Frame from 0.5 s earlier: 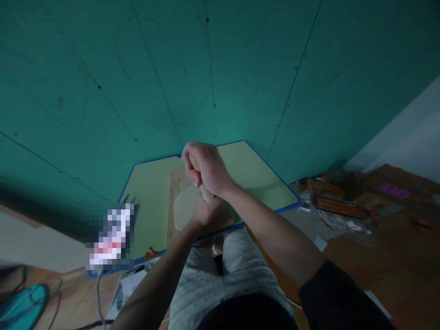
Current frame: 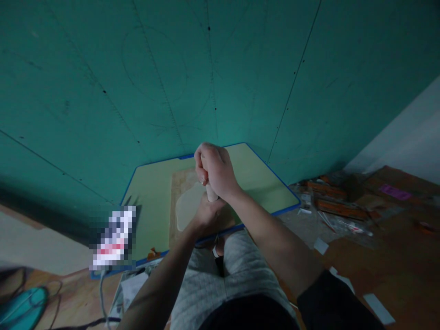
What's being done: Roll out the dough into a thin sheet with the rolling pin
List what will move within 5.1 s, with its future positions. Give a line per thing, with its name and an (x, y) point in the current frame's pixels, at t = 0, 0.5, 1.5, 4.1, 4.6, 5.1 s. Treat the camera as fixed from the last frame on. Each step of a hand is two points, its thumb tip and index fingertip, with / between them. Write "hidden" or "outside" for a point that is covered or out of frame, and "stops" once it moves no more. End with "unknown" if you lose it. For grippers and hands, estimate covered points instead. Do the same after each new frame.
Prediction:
wooden rolling pin: (211, 192) (212, 190) hidden (197, 201) (193, 207) (188, 212)
left hand: (226, 199)/(221, 201) (224, 196)/(219, 201) (223, 200)/(222, 200) (214, 203)/(212, 207) (213, 207)/(210, 206) unknown
right hand: (198, 144)/(199, 166) (196, 139)/(200, 163) (186, 149)/(197, 179) (163, 150)/(175, 180) (160, 155)/(174, 187) (164, 161)/(174, 189)

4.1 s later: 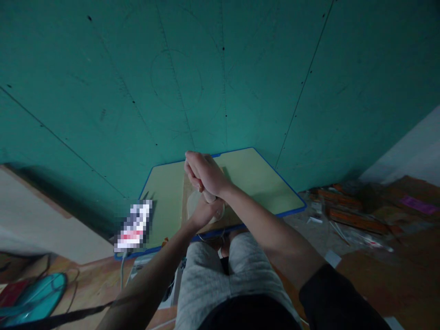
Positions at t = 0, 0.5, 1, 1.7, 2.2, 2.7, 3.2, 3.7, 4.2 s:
wooden rolling pin: (209, 196) (205, 200) (202, 202) (210, 209) (206, 213) (205, 217) (204, 218) (202, 220) (205, 223)
right hand: (184, 149)/(193, 175) (182, 153)/(192, 180) (185, 158)/(191, 182) (230, 196)/(231, 199) (213, 205)/(208, 194) (213, 220)/(208, 202) (215, 224)/(210, 206) (215, 231)/(210, 211) (217, 239)/(212, 216)

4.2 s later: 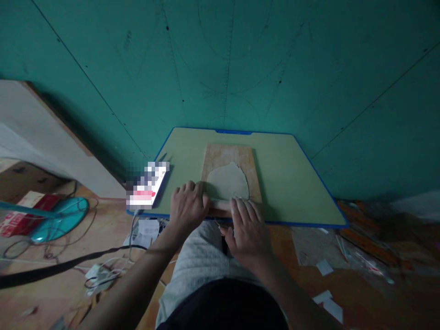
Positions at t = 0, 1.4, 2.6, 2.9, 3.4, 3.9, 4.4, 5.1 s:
wooden rolling pin: (221, 204) (235, 196) (245, 192) (247, 190) (249, 194) (246, 183) (238, 189) (237, 185)
left hand: (204, 194)/(202, 190) (213, 182)/(214, 174) (232, 175)/(230, 170) (235, 176)/(234, 173) (234, 183)/(236, 177) (234, 171)/(232, 166) (221, 180)/(218, 167) (225, 171)/(222, 161)
right hand: (230, 225)/(230, 199) (260, 190)/(262, 199) (268, 189)/(268, 195) (267, 188)/(265, 192) (269, 193)/(269, 199) (264, 184)/(261, 185) (256, 181)/(259, 190) (254, 178)/(259, 187)

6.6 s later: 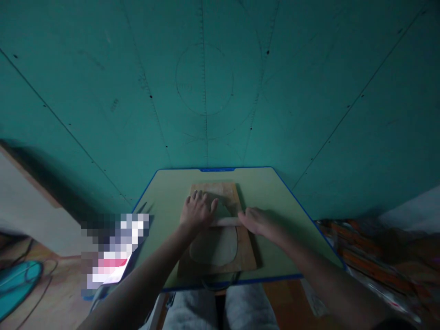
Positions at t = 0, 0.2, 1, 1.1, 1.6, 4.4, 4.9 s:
wooden rolling pin: (225, 222) (225, 224) (223, 213) (224, 214) (231, 234) (256, 216) (260, 216)
left hand: (216, 202)/(209, 199) (211, 208)/(208, 203) (212, 194)/(209, 194) (211, 199)/(209, 199) (203, 226)/(206, 216) unknown
right hand: (243, 219)/(242, 222) (242, 218)/(242, 220) (240, 208)/(240, 210) (239, 207)/(242, 211) (243, 236)/(251, 238) (277, 231)/(277, 247) (280, 230)/(280, 248)

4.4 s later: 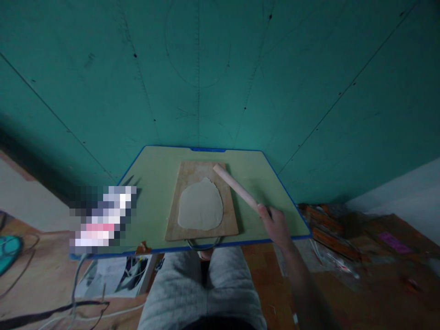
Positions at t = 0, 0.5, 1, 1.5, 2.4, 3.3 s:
wooden rolling pin: (242, 192) (245, 192) (245, 192) (255, 189) stops
right hand: (259, 205)/(258, 219) (262, 203)/(260, 220) (263, 203)/(261, 220) (272, 203)/(267, 220) stops

